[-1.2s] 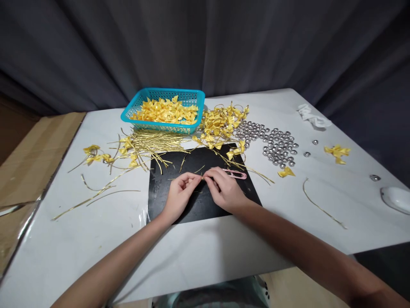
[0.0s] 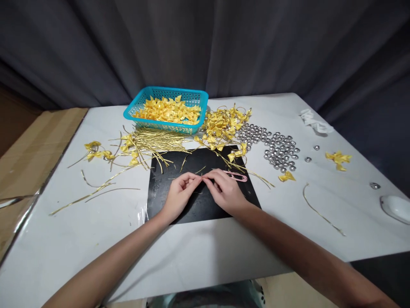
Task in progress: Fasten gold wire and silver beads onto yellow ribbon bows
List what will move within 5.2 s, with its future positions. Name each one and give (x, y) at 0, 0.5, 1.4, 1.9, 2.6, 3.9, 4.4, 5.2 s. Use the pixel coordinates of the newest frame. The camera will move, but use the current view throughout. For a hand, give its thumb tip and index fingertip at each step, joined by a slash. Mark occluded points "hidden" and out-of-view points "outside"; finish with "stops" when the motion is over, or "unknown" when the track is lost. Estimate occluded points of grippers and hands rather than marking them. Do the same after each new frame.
right hand: (206, 181)/(202, 182) (212, 175)/(210, 178) (209, 176)/(207, 177) (206, 181)/(202, 182) (208, 180)/(202, 182) (203, 179)/(206, 181) stops

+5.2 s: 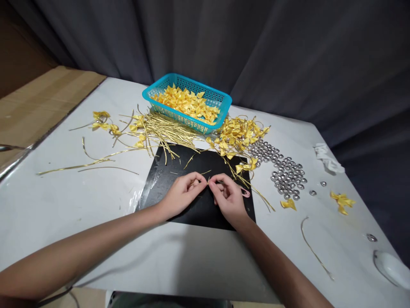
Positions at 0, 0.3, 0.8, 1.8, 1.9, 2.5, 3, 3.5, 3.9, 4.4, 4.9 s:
right hand: (209, 182)/(210, 185) (210, 184)/(210, 186) (213, 186)/(210, 188) (211, 187)/(208, 186) (211, 187)/(208, 186) (212, 189)/(208, 188) (215, 186)/(207, 184) (212, 186)/(209, 189) (212, 186)/(210, 190) (208, 186)/(206, 185) (225, 176)/(224, 177)

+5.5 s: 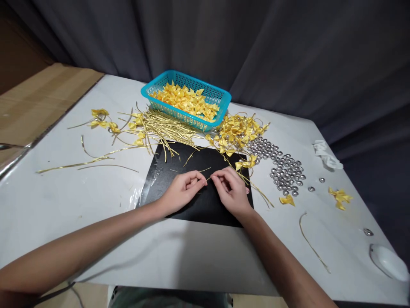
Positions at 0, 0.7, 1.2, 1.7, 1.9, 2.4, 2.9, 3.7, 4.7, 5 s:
left hand: (207, 180)/(205, 187) (207, 181)/(212, 180) (207, 182)/(210, 180) (210, 184)/(206, 187) (209, 183)/(206, 186) (209, 183)/(206, 187) (209, 180)/(206, 187) (206, 179)/(202, 179) (207, 179)/(206, 184) (207, 180)/(205, 186)
right hand: (215, 177)/(211, 179) (212, 182)/(207, 184) (213, 181)/(208, 182) (212, 182)/(209, 184) (212, 183)/(208, 183) (207, 182)/(210, 183) (212, 179)/(209, 183) (208, 181)/(208, 182) (208, 179)/(210, 180) (211, 177)/(212, 180)

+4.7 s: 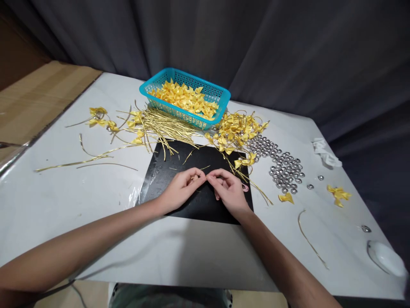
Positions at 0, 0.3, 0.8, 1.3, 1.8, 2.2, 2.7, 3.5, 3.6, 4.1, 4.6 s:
right hand: (207, 176)/(209, 178) (210, 175)/(211, 178) (208, 180)/(208, 184) (208, 181)/(207, 185) (208, 179)/(208, 183) (209, 178)/(209, 182) (208, 179)/(208, 180) (209, 181)/(206, 180) (210, 181)/(206, 181) (215, 178)/(214, 181) (218, 175)/(216, 179)

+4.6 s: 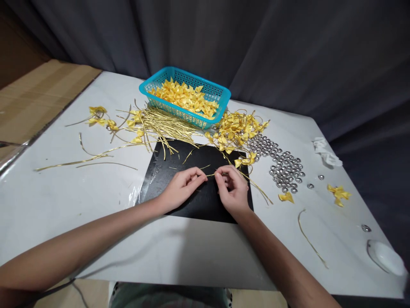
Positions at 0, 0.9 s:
right hand: (218, 174)/(216, 178) (212, 179)/(209, 169)

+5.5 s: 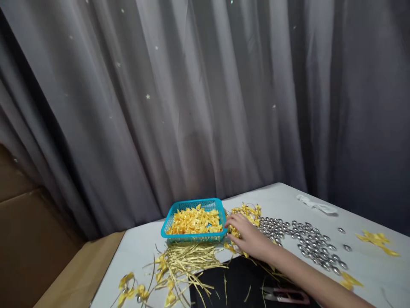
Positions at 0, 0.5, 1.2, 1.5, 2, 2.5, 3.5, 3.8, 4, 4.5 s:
yellow ribbon bow: hidden (202, 215) (185, 243) (184, 247) (182, 255) (184, 248) (188, 267) stops
right hand: (231, 234)/(225, 230) (196, 218)/(196, 214) (184, 232)/(182, 231) (188, 243)/(179, 237) (194, 249)/(192, 250) (186, 246)/(184, 249) (194, 260)/(192, 264) (195, 260)/(192, 267) (196, 262)/(194, 269) (196, 261)/(198, 267)

